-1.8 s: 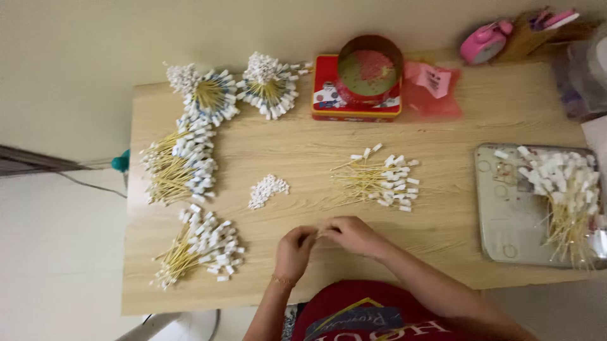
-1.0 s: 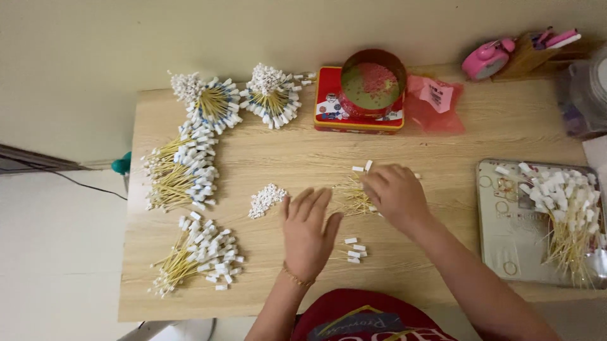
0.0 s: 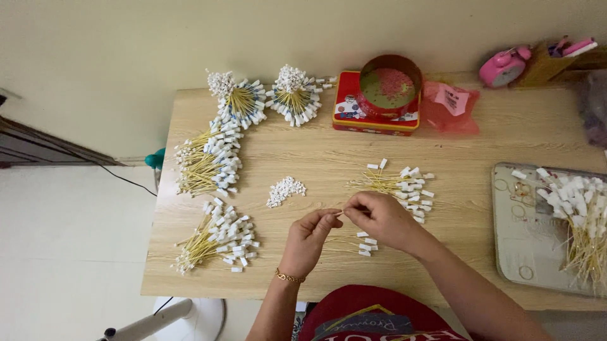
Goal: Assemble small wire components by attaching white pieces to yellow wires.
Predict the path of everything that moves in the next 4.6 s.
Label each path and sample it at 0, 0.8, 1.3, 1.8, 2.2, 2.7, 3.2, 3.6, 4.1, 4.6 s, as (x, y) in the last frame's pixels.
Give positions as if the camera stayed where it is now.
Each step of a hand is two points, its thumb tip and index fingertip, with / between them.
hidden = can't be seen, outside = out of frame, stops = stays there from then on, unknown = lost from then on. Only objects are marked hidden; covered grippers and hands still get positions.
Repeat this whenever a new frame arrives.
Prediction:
yellow wire with white connector: (345, 211) (341, 212) (340, 222) (349, 221) (351, 217) (344, 220) (349, 228) (350, 228) (347, 227) (342, 260)
small white plastic piece: hidden hidden hidden hidden hidden (328, 219) (337, 228) (340, 228) (341, 226) hidden
left hand: (331, 217)/(339, 214) (328, 217)/(332, 215) (329, 221)/(330, 222) (307, 206)/(300, 204) (307, 198)/(302, 200) (329, 222)/(327, 215) (334, 234)/(337, 223) (335, 232)/(338, 223) (336, 230)/(339, 224) (317, 239)/(318, 235)
right hand: (347, 213)/(347, 212) (339, 216)/(342, 212) (342, 220)/(341, 222) (348, 222)/(350, 226) (351, 216)/(353, 220) (346, 220)/(348, 222) (352, 231)/(354, 230) (352, 234)/(356, 230) (347, 229)/(350, 228) (358, 189)/(361, 192)

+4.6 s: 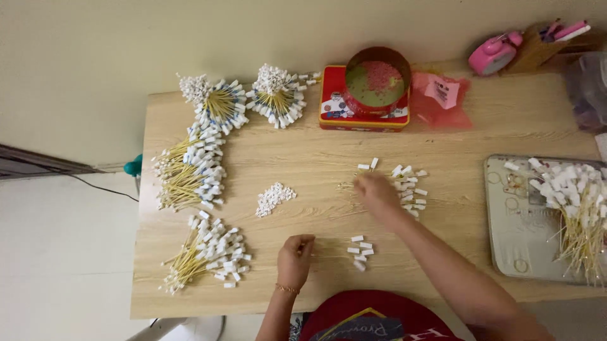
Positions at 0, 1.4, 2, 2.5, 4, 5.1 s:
yellow wire with white connector: (348, 172) (346, 219) (337, 223) (334, 227) (340, 221) (342, 234)
left hand: (312, 242)/(313, 238) (325, 232)/(327, 232) (320, 230)/(325, 224) (321, 229)/(326, 230) (317, 222)/(317, 216) (326, 239)/(327, 231)
right hand: (353, 188)/(356, 191) (361, 235)/(363, 215) (341, 229)/(340, 227) (337, 233)/(335, 228) (343, 223)/(346, 226) (345, 241)/(348, 240)

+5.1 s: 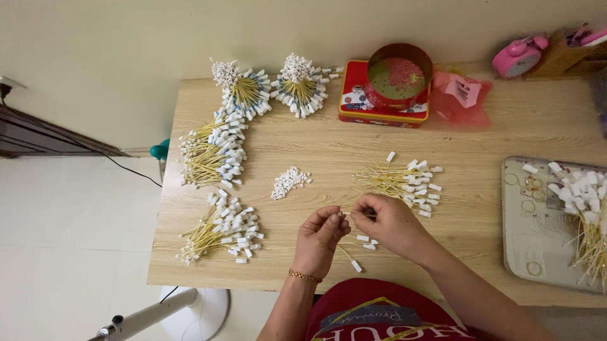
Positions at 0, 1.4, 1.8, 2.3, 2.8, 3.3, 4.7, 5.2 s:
yellow wire with white connector: (384, 170) (384, 170) (384, 170) (384, 170) (384, 170) (384, 168) (349, 201) (348, 204)
left hand: (335, 217)/(337, 210) (340, 222)/(343, 217) (340, 222)/(343, 215) (341, 223)/(344, 219) (323, 237)/(325, 234) (321, 234)/(321, 225) (340, 208)/(340, 204) (336, 208)/(342, 205)
right hand: (354, 216)/(356, 217) (354, 220)/(360, 216) (355, 225)/(361, 220) (352, 223)/(356, 219) (355, 201)/(360, 205) (382, 160)/(392, 156) (351, 205)/(353, 197) (352, 205)/(350, 209)

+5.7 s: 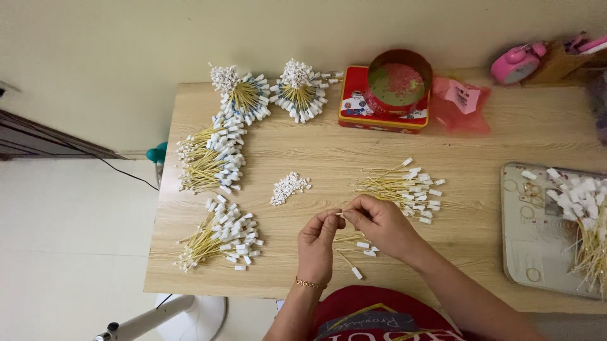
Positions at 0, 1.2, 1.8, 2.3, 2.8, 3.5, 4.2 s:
yellow wire with white connector: (345, 214) (344, 216) (352, 216) (358, 216) (356, 221) (349, 223) (352, 226)
left hand: (334, 217)/(341, 213) (332, 217)/(339, 220) (304, 205)/(304, 206) (295, 193)/(292, 192) (299, 197)/(297, 196) (331, 225)/(333, 218) (335, 225)/(342, 218)
right hand: (347, 215)/(348, 218) (346, 218)/(346, 219) (353, 217)/(356, 217) (360, 216)/(362, 219) (358, 222)/(360, 225) (352, 224)/(353, 227) (354, 225)/(355, 229)

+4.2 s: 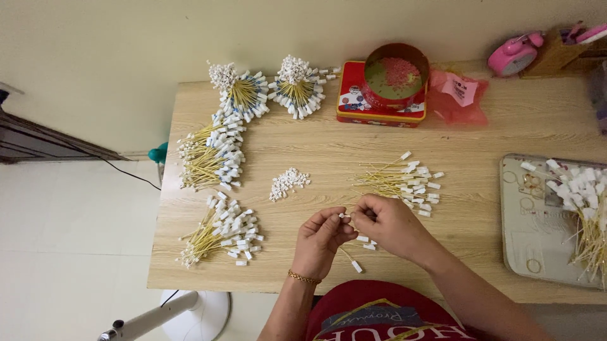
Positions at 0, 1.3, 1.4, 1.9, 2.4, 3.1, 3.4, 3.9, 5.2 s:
yellow wire with white connector: (352, 217) (352, 221) (347, 221) (341, 231) hidden hidden hidden hidden hidden
yellow wire with white connector: (389, 165) (389, 165) (389, 165) (389, 167) (371, 164) (362, 190) (368, 191) (370, 196) (427, 150)
small white plastic piece: (342, 216) (347, 220) (342, 222) (314, 228) hidden hidden hidden hidden hidden
left hand: (335, 216)/(342, 210) (339, 220)/(345, 216) (336, 221)/(342, 218) (317, 234)/(312, 221) (356, 186)/(347, 165) (363, 197)/(358, 180) (351, 202)/(353, 195) (358, 203)/(361, 199) (337, 171)/(330, 154)
right hand: (354, 216)/(355, 219) (351, 219)/(355, 222) (348, 221)/(349, 222) (405, 162)/(399, 152) (385, 168)/(387, 160) (372, 194)/(373, 185) (381, 193)/(383, 184) (382, 203)/(383, 190) (462, 151)/(465, 144)

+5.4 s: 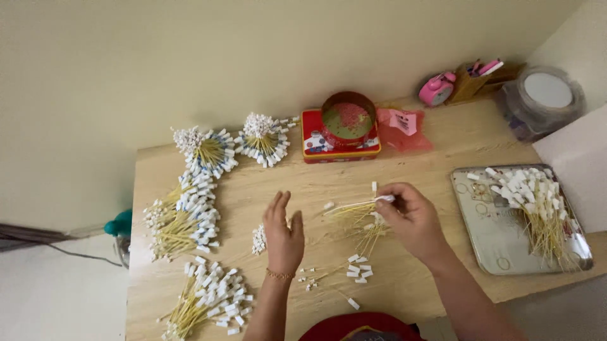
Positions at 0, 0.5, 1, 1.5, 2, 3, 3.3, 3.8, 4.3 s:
yellow wire with white connector: (360, 203) (342, 224) (321, 247) (319, 243) (316, 253) (317, 236) (321, 245) (325, 255) (325, 255)
left hand: (300, 214)/(287, 193) (315, 243)/(316, 239) (317, 250)/(316, 246) (307, 248)/(315, 243) (308, 256)/(308, 257) (288, 244)/(288, 243) (305, 252)/(307, 247) (310, 259)/(312, 253) (310, 259)/(313, 253)
right hand: (382, 204)/(382, 193) (368, 217)/(366, 208) (322, 248)/(321, 239) (323, 244)/(324, 246) (320, 254)/(321, 252) (318, 239)/(319, 243) (323, 247)/(324, 247) (326, 256)/(327, 254) (324, 255)/(329, 250)

